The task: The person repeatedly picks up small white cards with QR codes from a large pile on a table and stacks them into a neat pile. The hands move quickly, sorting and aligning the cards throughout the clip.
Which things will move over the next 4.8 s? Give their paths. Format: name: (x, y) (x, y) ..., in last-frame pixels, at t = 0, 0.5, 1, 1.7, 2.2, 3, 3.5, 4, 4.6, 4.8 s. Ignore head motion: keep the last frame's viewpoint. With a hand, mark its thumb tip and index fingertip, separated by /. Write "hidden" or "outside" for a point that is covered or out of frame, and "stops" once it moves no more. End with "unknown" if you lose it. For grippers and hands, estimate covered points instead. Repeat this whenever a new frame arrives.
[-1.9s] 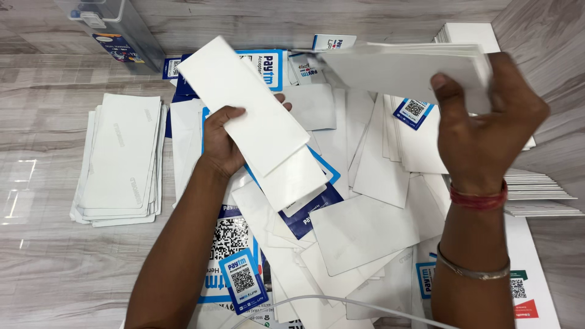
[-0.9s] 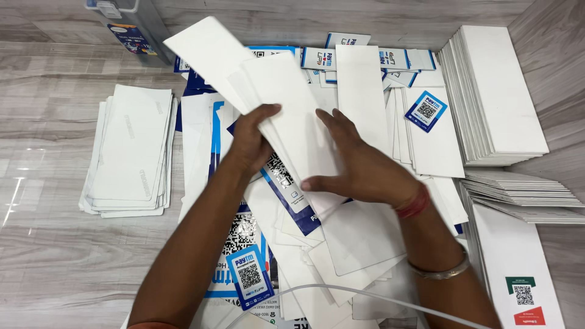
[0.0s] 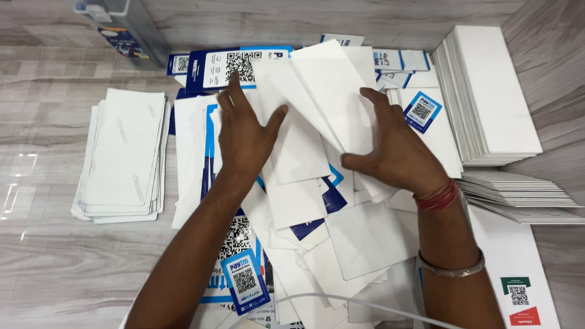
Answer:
bunch of white cards: (334, 110) (320, 119) (321, 116) (508, 70) (502, 66) (502, 84) stops
thin bunch of white cards: (365, 69) (365, 69) (365, 69) (365, 69) (365, 69) (365, 69) (361, 103) (318, 119) (327, 121) (361, 119)
left hand: (287, 109)/(238, 72) (294, 127)/(283, 62) (292, 122)/(262, 68) (497, 97)/(470, 77) (496, 110)/(484, 69) (435, 134)/(432, 89) (311, 116)/(273, 87) (293, 107)/(275, 81) (299, 96)/(292, 81) (297, 96)/(285, 79)
right hand: (344, 164)/(368, 88) (341, 146)/(323, 88) (359, 127)/(354, 89) (513, 105)/(563, 75) (512, 99)/(521, 110) (447, 87)/(475, 70) (353, 130)/(378, 94) (335, 134)/(340, 122) (337, 126)/(336, 132) (372, 121)/(376, 126)

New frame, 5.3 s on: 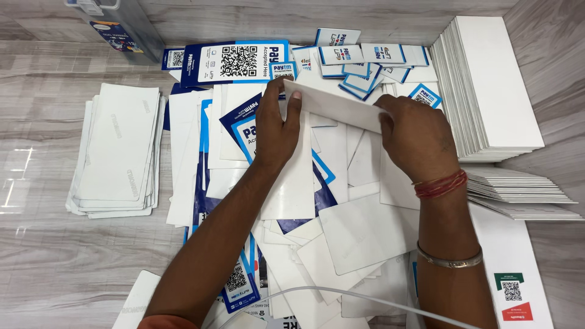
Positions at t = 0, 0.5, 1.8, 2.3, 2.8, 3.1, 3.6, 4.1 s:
thin bunch of white cards: (336, 106) (326, 120) (316, 129) (321, 119) (330, 111) (326, 108) (342, 94) (487, 83)
left hand: (297, 95)/(290, 80) (273, 110)/(284, 89) (266, 86)/(261, 84) (264, 93)/(239, 68) (253, 78)/(268, 86) (280, 81)/(280, 84) (296, 82)/(268, 57) (500, 107)/(469, 101)
right hand: (380, 116)/(379, 108) (354, 149)/(367, 128) (352, 165)/(354, 138) (351, 139)/(358, 106) (383, 127)/(395, 110) (369, 125)/(388, 101) (397, 111)/(398, 79) (524, 103)/(545, 80)

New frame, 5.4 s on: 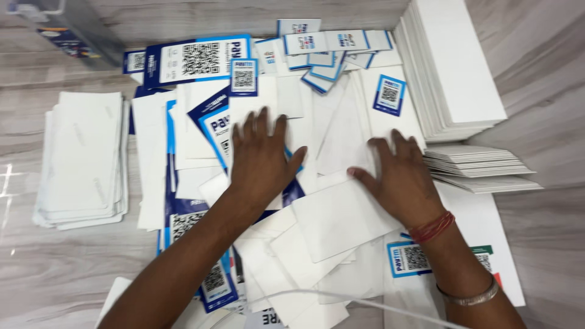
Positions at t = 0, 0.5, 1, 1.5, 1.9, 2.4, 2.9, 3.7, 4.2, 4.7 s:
bunch of long white cards: (395, 114) (382, 106) (355, 97) (371, 85) (373, 88) (360, 85) (310, 112) (317, 110) (306, 113) (260, 135)
long white card: hidden hidden hidden hidden hidden hidden (260, 150) (254, 171) (253, 171) (269, 227)
small blue Paytm QR sticker: (389, 95) (389, 95) (316, 115) (304, 101) (304, 101) (304, 101) hidden hidden hidden (333, 122)
left hand: (302, 151)/(280, 117) (278, 147)/(249, 117) (277, 151)/(281, 121) (303, 190)/(292, 131) (304, 180)/(296, 140) (286, 156)/(248, 118) (277, 159)/(227, 125) (251, 123)/(244, 116) (245, 125)/(252, 118) (254, 134)/(245, 118)
right hand: (352, 173)/(378, 136) (358, 139)/(377, 120) (290, 159)/(315, 142) (362, 114)/(407, 98) (382, 106)/(406, 107) (392, 94)/(399, 79) (334, 130)/(342, 95) (340, 114)/(339, 108) (328, 113)/(319, 105) (332, 142)/(339, 111)

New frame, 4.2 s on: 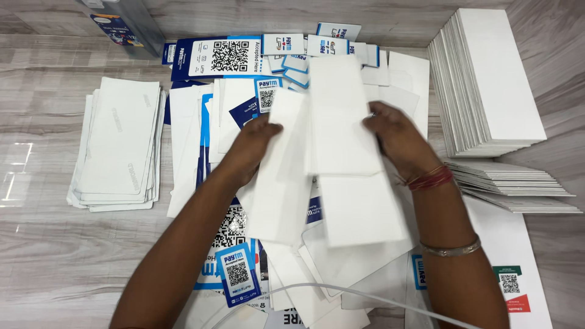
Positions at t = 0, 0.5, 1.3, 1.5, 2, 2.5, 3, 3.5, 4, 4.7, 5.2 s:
bunch of long white cards: (342, 116) (294, 134) (293, 133) (293, 131) (291, 133) (292, 131) (285, 138) (292, 142) (291, 142) (290, 143) (310, 126)
long white card: (282, 169) (293, 225) (294, 227) (293, 227) (293, 229) (293, 227) (292, 229) (290, 245) (293, 244) (292, 246) (336, 215)
long white card: hidden (357, 139) (349, 135) (351, 133) (353, 129) (375, 125) (324, 152) (294, 157) (294, 157) (292, 159) (315, 139)
few white cards: hidden hidden hidden hidden hidden hidden (352, 105) (352, 105) (356, 106) (369, 116) (407, 84)
small blue Paytm QR sticker: hidden (370, 126) (407, 104) stops
left hand: (279, 123)/(284, 117) (287, 133)/(277, 116) (287, 133)/(275, 114) (287, 133)/(276, 116) (286, 134)/(276, 115) (286, 132)/(275, 115) (266, 108)/(271, 115) (284, 131)/(276, 113) (282, 131)/(274, 111) (281, 131)/(272, 111) (294, 112)/(284, 98)
right hand: (364, 117)/(353, 109) (362, 147)/(371, 116) (348, 146)/(378, 101) (329, 153)/(372, 113) (338, 151)/(378, 115) (353, 144)/(393, 96) (344, 136)/(339, 129) (323, 144)/(364, 113) (321, 137)/(365, 106) (355, 143)/(388, 111) (422, 106)/(432, 84)

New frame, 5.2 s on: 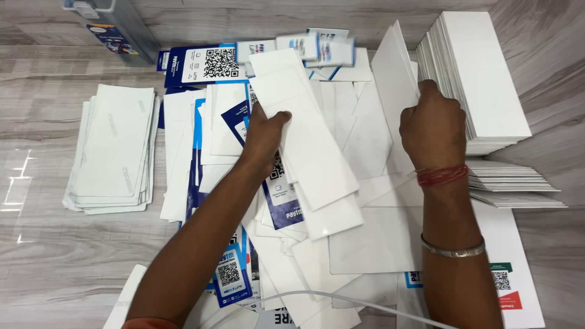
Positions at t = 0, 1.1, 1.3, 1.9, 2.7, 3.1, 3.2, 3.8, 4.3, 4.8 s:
bunch of long white cards: (303, 130) (303, 82) (308, 102) (320, 103) (418, 73) (520, 57) (519, 49) (540, 58) (491, 77) (491, 77)
fanned bunch of white cards: hidden hidden hidden hidden hidden hidden hidden hidden (390, 104) (370, 111)
left hand: (288, 116)/(278, 102) (239, 80)/(244, 65) (180, 71)/(174, 60) (236, 77)/(251, 86) (328, 82)/(303, 59) (457, 86)/(453, 95) (466, 84)/(452, 82) (510, 56)/(477, 28) (270, 114)/(240, 83) (277, 129)/(258, 101)
right hand: (413, 109)/(423, 87) (355, 115)/(359, 90) (361, 117)/(359, 99) (373, 134)/(395, 104) (419, 102)/(438, 83) (526, 80)/(566, 60) (541, 82)/(565, 61) (492, 88)/(496, 97) (360, 133)/(391, 110) (346, 123)/(372, 98)

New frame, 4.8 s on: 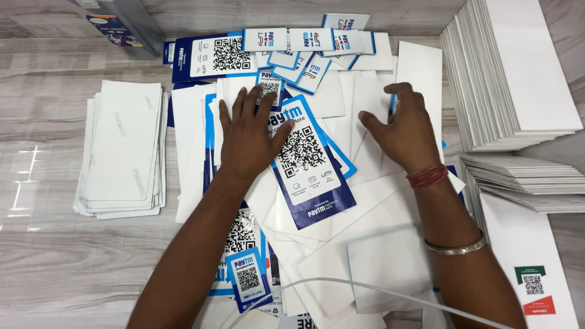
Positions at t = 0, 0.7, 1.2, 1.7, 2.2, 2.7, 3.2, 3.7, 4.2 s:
fanned bunch of white cards: (388, 105) (392, 94) (434, 114) (453, 107) (437, 91) (332, 101) (347, 117) (340, 97) (352, 103)
long white card: hidden hidden hidden (314, 266) (359, 183) (323, 104) (347, 120) (340, 99) hidden
Paytm Accepted Here QR sheet: (304, 160) (315, 151) (302, 159) (291, 162) (256, 170) stops
left hand: (291, 125)/(272, 96) (335, 157)/(321, 100) (332, 272)/(351, 189) (340, 240)/(336, 212) (314, 116)/(305, 126) (254, 93)/(244, 100) (296, 122)/(279, 100) (284, 106)/(265, 68) (289, 117)/(265, 71)
right hand: (363, 119)/(391, 92) (375, 102)/(378, 106) (480, 68)/(473, 77) (522, 61)/(524, 61) (501, 66)/(505, 73) (410, 85)/(404, 82) (402, 101)/(404, 85) (399, 91)/(404, 78) (413, 84)/(424, 69)

